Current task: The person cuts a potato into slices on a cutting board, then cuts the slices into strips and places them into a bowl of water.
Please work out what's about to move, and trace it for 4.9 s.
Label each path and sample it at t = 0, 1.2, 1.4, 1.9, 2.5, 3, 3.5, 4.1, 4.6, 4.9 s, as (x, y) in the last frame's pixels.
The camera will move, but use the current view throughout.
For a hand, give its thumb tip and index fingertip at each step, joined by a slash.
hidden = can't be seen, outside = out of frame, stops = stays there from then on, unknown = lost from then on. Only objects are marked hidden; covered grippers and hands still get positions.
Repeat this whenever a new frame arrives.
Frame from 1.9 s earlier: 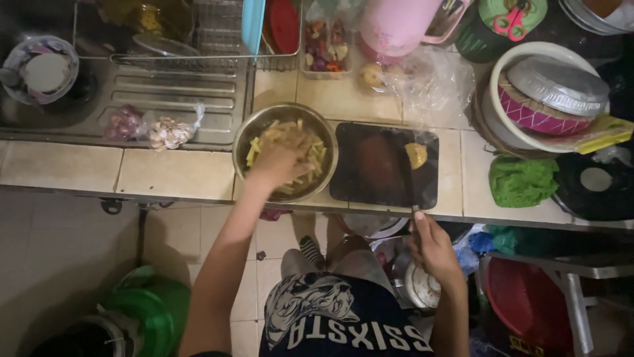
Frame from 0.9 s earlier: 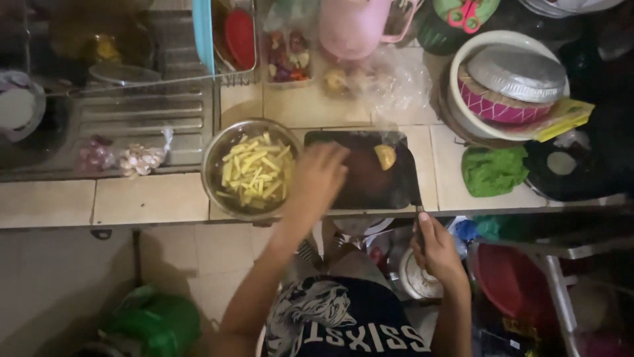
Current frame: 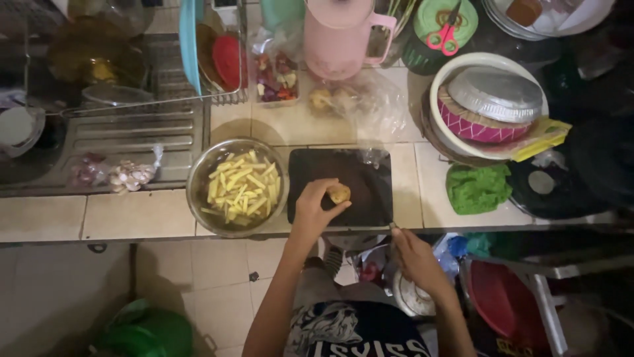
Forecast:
black-bladed kitchen knife: (387, 215) (362, 206) (358, 209) (361, 211) (359, 218) (359, 220) (358, 218) (358, 216) (357, 215) (348, 200)
right hand: (396, 231)/(392, 249) (364, 241)/(369, 212) (365, 244)/(366, 216) (370, 247)/(370, 220) (371, 259)/(369, 229) (371, 261)/(371, 233) (370, 261)/(371, 234) (368, 256)/(368, 229) (366, 253)/(367, 227) (356, 232)/(358, 210)

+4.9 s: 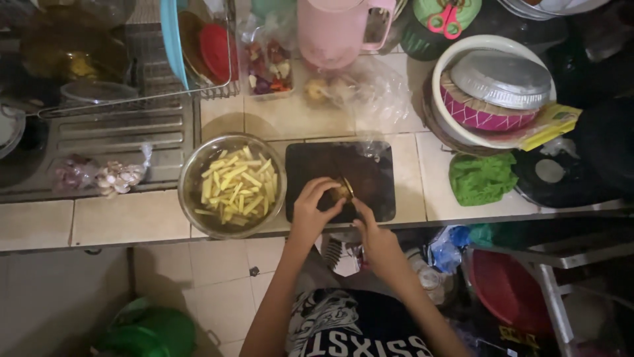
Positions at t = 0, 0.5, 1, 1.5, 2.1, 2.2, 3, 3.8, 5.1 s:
black-bladed kitchen knife: (351, 195) (354, 201) (355, 206) (355, 193) (360, 212) (359, 211) (345, 195) (354, 204) (344, 198)
right hand: (360, 227)/(361, 205) (362, 237)/(361, 212) (362, 240)/(360, 216) (364, 221)/(363, 198) (367, 248)/(367, 221) (366, 245)/(366, 219) (352, 222)/(349, 200) (365, 238)/(364, 212) (348, 223)/(347, 202)

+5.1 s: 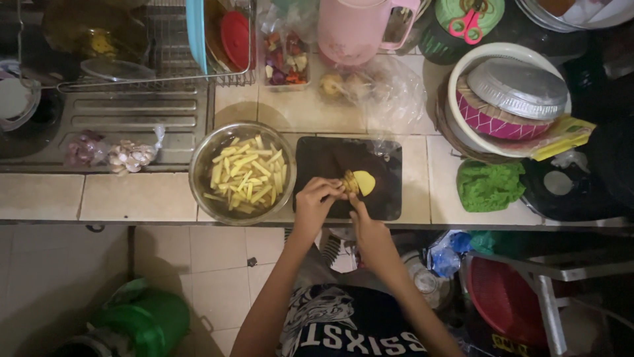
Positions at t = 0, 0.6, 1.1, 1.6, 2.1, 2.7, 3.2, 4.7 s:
black-bladed kitchen knife: (350, 190) (357, 195) (356, 197) (362, 211) (362, 211) (355, 202) (352, 199) (358, 197)
right hand: (352, 216)/(352, 195) (364, 221)/(363, 201) (364, 232)/(364, 203) (366, 236)/(376, 236) (365, 233)/(376, 233) (358, 224)/(367, 224) (354, 215)/(364, 220) (364, 215)/(372, 215)

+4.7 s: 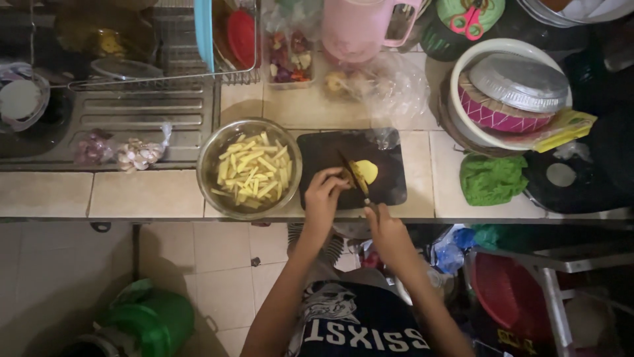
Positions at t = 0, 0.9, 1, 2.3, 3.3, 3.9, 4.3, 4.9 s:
black-bladed kitchen knife: (362, 193) (366, 203) (368, 203) (373, 198) (400, 196) (397, 200) (383, 204) (372, 212)
potato piece with skin: (349, 178) (350, 179) (350, 179) (352, 176) (360, 168) (356, 170) (337, 171) (336, 164)
left hand: (343, 185)/(342, 180) (340, 181)/(330, 161) (339, 183)/(331, 161) (353, 191)/(344, 175) (368, 181)/(358, 151) (361, 181)/(361, 157) (346, 184)/(336, 153) (339, 173)/(342, 148)
right hand: (368, 211)/(375, 212) (371, 224)/(380, 226) (371, 225)/(381, 222) (381, 218)/(386, 220) (407, 217)/(405, 222) (405, 220)/(403, 226) (396, 227)/(395, 229) (384, 234)/(385, 235)

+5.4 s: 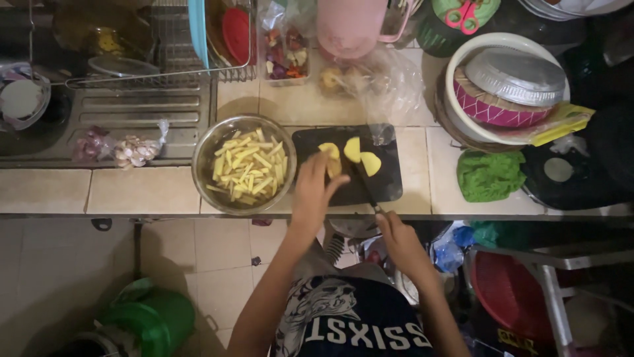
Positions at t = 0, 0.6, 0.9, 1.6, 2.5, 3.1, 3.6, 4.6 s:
black-bladed kitchen knife: (371, 197) (351, 195) (351, 198) (348, 205) (351, 201) (354, 208) (356, 209) (348, 204)
potato piece with skin: (333, 169) (327, 187) (330, 182) stops
left hand: (346, 178)/(327, 151) (341, 198)/(321, 176) (331, 196)/(325, 174) (328, 193)/(323, 179) stops
right hand: (379, 217)/(384, 223) (359, 212)/(362, 215) (359, 227)/(360, 197) (360, 237)/(355, 208) (362, 234)/(359, 205) (369, 248)/(368, 218) (372, 251)/(368, 220) (357, 236)/(353, 208)

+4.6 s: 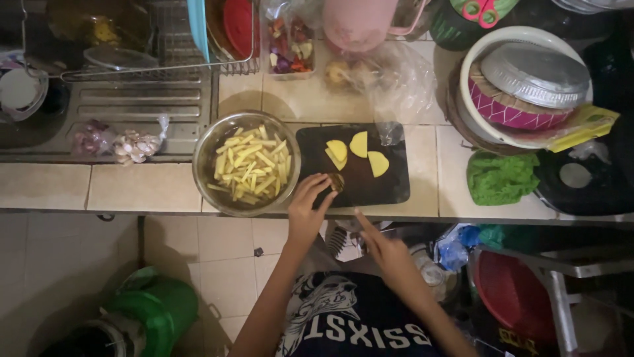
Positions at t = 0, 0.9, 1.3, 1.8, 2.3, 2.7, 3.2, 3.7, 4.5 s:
black-bladed kitchen knife: (354, 205) (342, 186) (345, 189) (347, 195) (365, 196) (352, 207) (352, 209) (352, 211) (349, 200)
left hand: (333, 193)/(328, 181) (332, 193)/(326, 180) (333, 193)/(325, 181) (342, 203)/(343, 187) (332, 197)/(325, 174) (333, 194)/(325, 179) stops
right hand: (362, 239)/(359, 210) (351, 216)/(347, 186) (355, 216)/(352, 190) (359, 222)/(353, 197) (375, 233)/(373, 203) (368, 243)/(362, 215) (368, 241)/(371, 216) (359, 227)/(361, 226) (356, 213)/(359, 215)

